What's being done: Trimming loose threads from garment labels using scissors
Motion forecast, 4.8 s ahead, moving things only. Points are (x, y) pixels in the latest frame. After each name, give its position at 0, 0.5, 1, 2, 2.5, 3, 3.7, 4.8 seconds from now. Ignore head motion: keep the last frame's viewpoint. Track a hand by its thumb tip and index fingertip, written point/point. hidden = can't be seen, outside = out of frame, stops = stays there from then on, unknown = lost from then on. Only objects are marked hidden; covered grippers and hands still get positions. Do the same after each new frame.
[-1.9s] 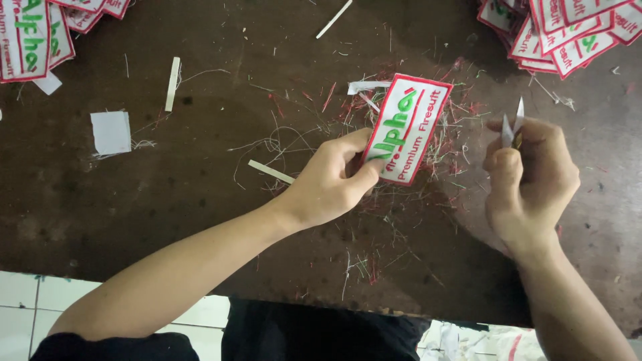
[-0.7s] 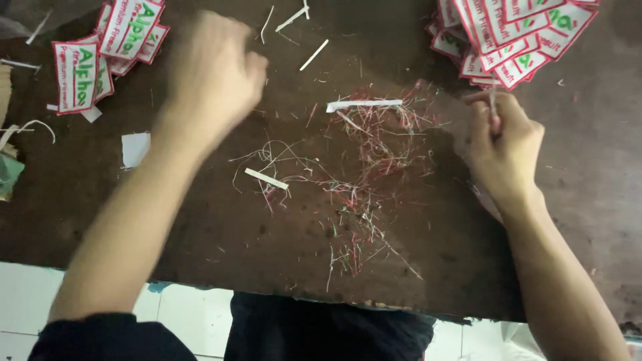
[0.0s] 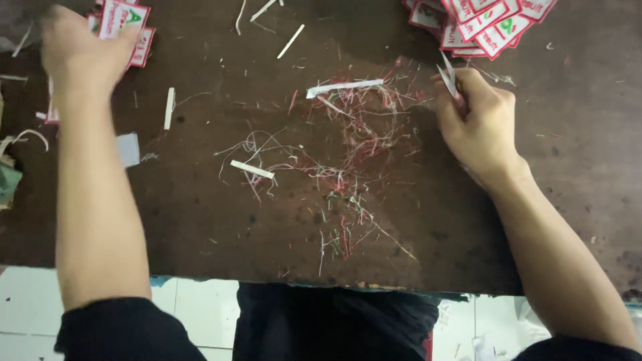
metal thread snips: (453, 85) (440, 86) (465, 74) (417, 139) (396, 146) (397, 132) (382, 151) (416, 111)
red-bordered Alpha label: hidden hidden hidden (350, 135) (333, 148) (323, 159) (318, 159) (343, 123)
small pile of Alpha labels: (108, 42) (160, 48) (172, 13) stops
left hand: (132, 28)/(78, 26) (236, 34)/(195, 11) unknown
right hand: (448, 88)/(439, 85) (430, 90)/(428, 92) (441, 85)/(416, 101) (394, 147)/(416, 114) (373, 158)/(375, 149) (383, 149)/(400, 121) (373, 170)/(386, 151) (402, 127)/(421, 108)

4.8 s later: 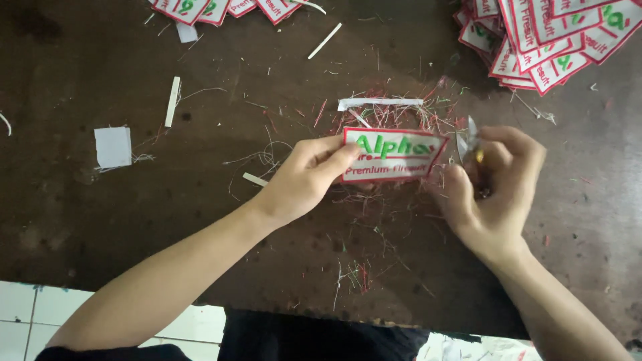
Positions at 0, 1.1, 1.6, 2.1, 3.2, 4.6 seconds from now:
metal thread snips: (472, 150) (416, 164) (414, 163) (411, 171) (408, 171) (406, 177)
red-bordered Alpha label: (392, 155) (386, 155) (384, 157) (386, 170) (389, 164) (391, 161)
left hand: (358, 148)/(369, 167) (360, 156)/(381, 152) (360, 154)/(383, 154) (362, 171)/(385, 171) (361, 164)/(382, 169) (365, 164)/(388, 155)
right hand: (453, 165)/(479, 149) (415, 180)/(436, 157) (414, 179)/(431, 153) (408, 186)/(422, 159) (413, 186)/(431, 165) (404, 191)/(423, 166)

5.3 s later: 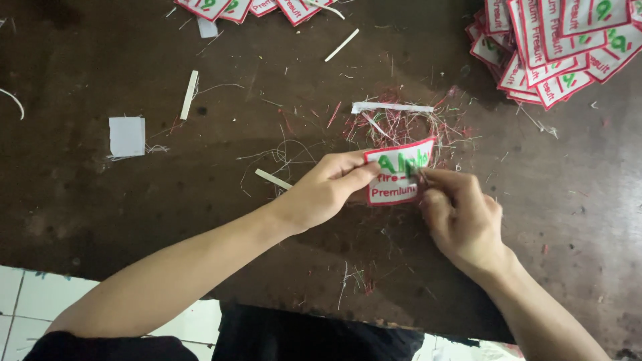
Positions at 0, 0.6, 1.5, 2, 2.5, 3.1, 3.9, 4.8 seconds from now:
metal thread snips: (420, 179) (412, 180) (415, 183) (416, 180) (407, 186) (401, 190) (411, 190) (420, 178)
red-bordered Alpha label: (398, 172) (407, 167) (408, 171) (410, 160) (414, 160) (419, 162) (411, 156) (417, 157)
left hand: (380, 168)/(404, 168) (381, 169)/(395, 164) (380, 169)/(398, 167) (377, 161)/(404, 157) (382, 165)/(407, 152) (384, 167)/(407, 160) (376, 158)/(401, 148) (378, 160)/(407, 162)
right hand: (430, 190)/(434, 172) (415, 194)/(431, 171) (411, 195)/(431, 171) (410, 193)/(434, 164) (407, 200)/(423, 181) (406, 204)/(421, 182) (408, 201)/(425, 181) (415, 196)/(442, 174)

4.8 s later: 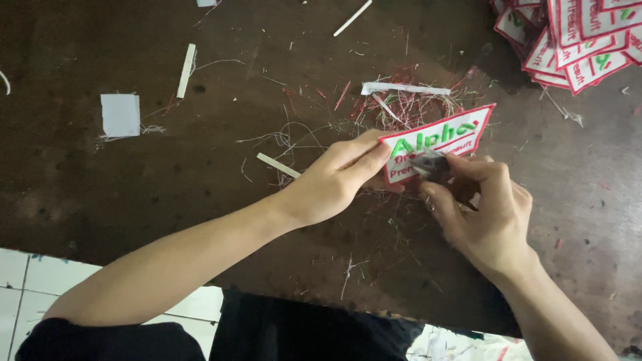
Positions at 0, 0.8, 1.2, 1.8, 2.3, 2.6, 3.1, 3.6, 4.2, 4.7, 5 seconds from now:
metal thread snips: (432, 166) (419, 186) (419, 179) (435, 168) (433, 187) (429, 199) (405, 244) (448, 204) (412, 208) (431, 191) (444, 158)
red-bordered Alpha label: (433, 144) (430, 146) (427, 146) (433, 150) (432, 156) (439, 148) (426, 143) (429, 144) (446, 154) (417, 135) (414, 136)
left hand: (390, 147)/(421, 149) (389, 149)/(411, 151) (388, 150)/(402, 159) (392, 153)/(412, 161) (395, 163)/(398, 185) (405, 182)/(431, 153) (395, 148)/(414, 153) (392, 152)/(412, 154) (400, 190)/(429, 159) (375, 136)/(398, 138) (374, 133)/(401, 128)
right hand: (426, 185)/(456, 163) (412, 195)/(437, 185) (410, 192)/(439, 175) (422, 183)/(460, 164) (420, 202)/(449, 164) (441, 184)/(431, 170) (404, 221)/(396, 205) (426, 190)/(436, 158) (425, 182)/(421, 175) (412, 193)/(439, 172) (429, 168)/(468, 141)

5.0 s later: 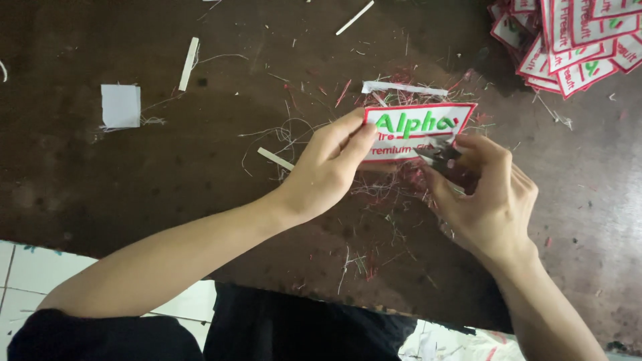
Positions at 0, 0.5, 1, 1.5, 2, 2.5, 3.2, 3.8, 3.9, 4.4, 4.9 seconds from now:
metal thread snips: (442, 156) (431, 195) (413, 209) (436, 162) (429, 172) (424, 178) (444, 165) (474, 150) (478, 165) (476, 166) (505, 151)
red-bordered Alpha label: (415, 132) (429, 148) (413, 124) (410, 123) (405, 133) (405, 135) (389, 126) (398, 133) (418, 154) (414, 145) (398, 126)
left hand: (377, 128)/(402, 125) (405, 168)/(423, 143) (389, 129)/(407, 114) (391, 136)/(403, 118) (391, 157)/(392, 143) (391, 155)/(391, 142) (387, 143)/(388, 131) (389, 153)/(388, 143) (398, 168)/(400, 157) (395, 154)/(387, 153) (387, 142)/(379, 138)
right hand: (427, 166)/(466, 140) (437, 173)/(429, 164) (405, 206)/(417, 192) (420, 174)/(443, 158) (420, 180)/(432, 175) (413, 184)/(426, 179) (432, 173)/(447, 169) (445, 172)/(474, 151) (430, 178)/(460, 146) (432, 179)/(427, 174) (465, 151)/(476, 114)

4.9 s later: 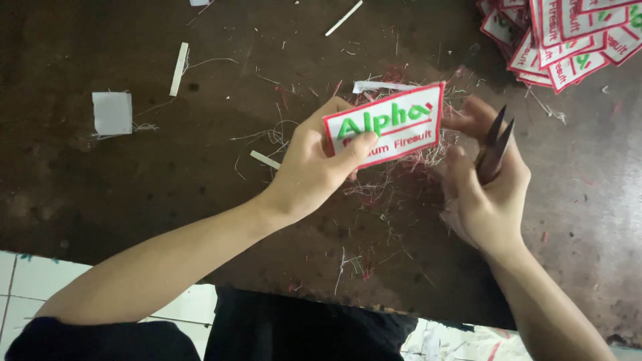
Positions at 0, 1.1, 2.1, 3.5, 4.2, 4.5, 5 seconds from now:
metal thread snips: (495, 148) (402, 223) (412, 176) (423, 165) (418, 171) (428, 163) (420, 169)
red-bordered Alpha label: (386, 126) (391, 124) (392, 138) (370, 129) (372, 128) (366, 121) (365, 116)
left hand: (376, 142)/(369, 139) (369, 131)/(406, 131) (380, 144)/(378, 174) (382, 157)/(398, 149) (381, 153)/(395, 152) (379, 148)/(394, 141) (384, 160)/(395, 158)
right hand: (456, 149)/(466, 112) (404, 205)/(395, 187) (402, 182)/(421, 176) (416, 182)/(436, 177) (411, 180)/(427, 178) (417, 176)/(439, 171) (412, 176)/(438, 188)

